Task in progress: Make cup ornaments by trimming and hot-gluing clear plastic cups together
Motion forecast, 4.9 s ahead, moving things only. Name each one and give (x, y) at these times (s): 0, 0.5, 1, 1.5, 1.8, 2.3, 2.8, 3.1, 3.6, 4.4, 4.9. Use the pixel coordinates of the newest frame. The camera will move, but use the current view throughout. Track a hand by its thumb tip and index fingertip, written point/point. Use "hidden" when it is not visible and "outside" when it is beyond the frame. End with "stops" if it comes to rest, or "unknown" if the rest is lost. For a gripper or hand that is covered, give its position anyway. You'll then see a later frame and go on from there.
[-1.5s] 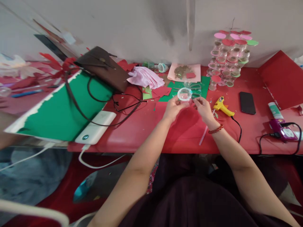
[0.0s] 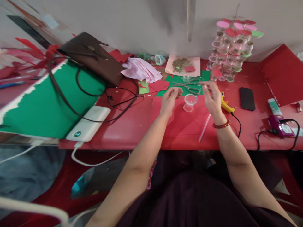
clear plastic cup with white rim: (190, 103) (189, 100) (190, 103) (191, 102) (187, 96) (186, 94) (183, 95) (187, 99) (189, 100) (189, 98) (186, 97)
left hand: (179, 91)/(182, 91) (198, 108)/(193, 92) (195, 104)/(190, 107) (194, 103)/(190, 106) (184, 92)/(183, 96) (192, 99)/(187, 91) (188, 97)/(183, 87) (189, 102)/(189, 92) (189, 103)/(191, 94) (192, 100)/(190, 92) (191, 100)/(186, 90)
right hand: (202, 87)/(196, 84) (193, 97)/(198, 100) (195, 97)/(195, 100) (201, 94)/(197, 96) (191, 95)/(192, 90) (191, 101)/(188, 90) (193, 97)/(189, 92) (191, 97)/(189, 95) (193, 97)/(191, 101) (195, 96)/(192, 96) (202, 89)/(200, 93)

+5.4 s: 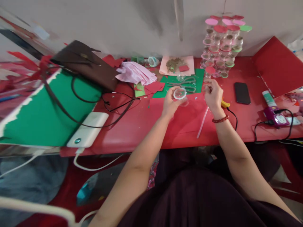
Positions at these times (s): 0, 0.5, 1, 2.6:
yellow hot glue gun: (225, 104) (225, 104) (220, 80) (192, 83)
left hand: (186, 96)/(180, 88) (191, 104)/(184, 88) (147, 79)/(164, 86) (189, 101)/(185, 96)
right hand: (208, 86)/(203, 82) (220, 105)/(221, 98) (214, 87)/(216, 87) (191, 87)/(198, 95)

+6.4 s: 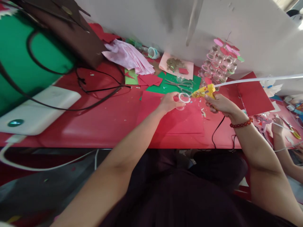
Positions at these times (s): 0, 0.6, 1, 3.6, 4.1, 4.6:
yellow hot glue gun: (206, 91) (206, 95) (205, 96) (196, 89) stops
right hand: (201, 96)/(207, 103) (201, 99)/(210, 106) (199, 101)/(210, 108) (190, 94)/(198, 98) (190, 94)/(198, 99) (188, 97)/(197, 100)

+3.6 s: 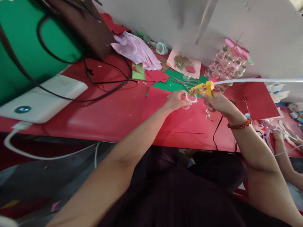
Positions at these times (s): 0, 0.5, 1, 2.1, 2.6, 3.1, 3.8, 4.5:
yellow hot glue gun: (204, 89) (204, 89) (204, 91) (208, 97) (212, 98) (213, 99) stops
right hand: (198, 93)/(205, 99) (197, 94)/(205, 99) (196, 97)/(205, 101) (200, 103)/(209, 106) (203, 104)/(212, 109) (206, 105)/(216, 110) stops

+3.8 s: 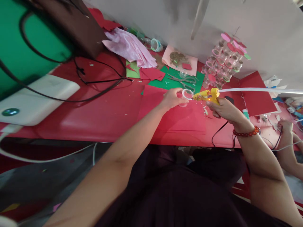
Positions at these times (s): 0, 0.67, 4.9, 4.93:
yellow hot glue gun: (210, 95) (211, 96) (200, 89) (200, 89)
right hand: (203, 102)/(214, 106) (204, 102)/(215, 108) (192, 95)/(199, 100) (192, 95)/(199, 100)

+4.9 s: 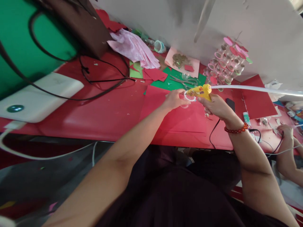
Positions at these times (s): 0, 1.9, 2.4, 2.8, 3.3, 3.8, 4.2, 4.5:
yellow hot glue gun: (202, 91) (215, 99) (221, 103) (218, 108) (217, 108) (228, 109) stops
small red paper square: (159, 75) (159, 75) (159, 75) (159, 75) (160, 77) (166, 66) (192, 96) (193, 97)
left hand: (191, 103)/(188, 96) (190, 103)/(187, 96) (190, 103)/(188, 95) (178, 99)/(182, 89) (155, 81)/(155, 82) (162, 68)/(163, 71) (189, 100)/(189, 103) (197, 95)/(195, 91)
right hand: (194, 97)/(201, 102) (204, 104)/(214, 110) (214, 107)/(217, 108) (215, 112)/(219, 109) (214, 111)/(216, 107) (220, 102)/(219, 99) (214, 104)/(211, 102) (213, 103)/(209, 102)

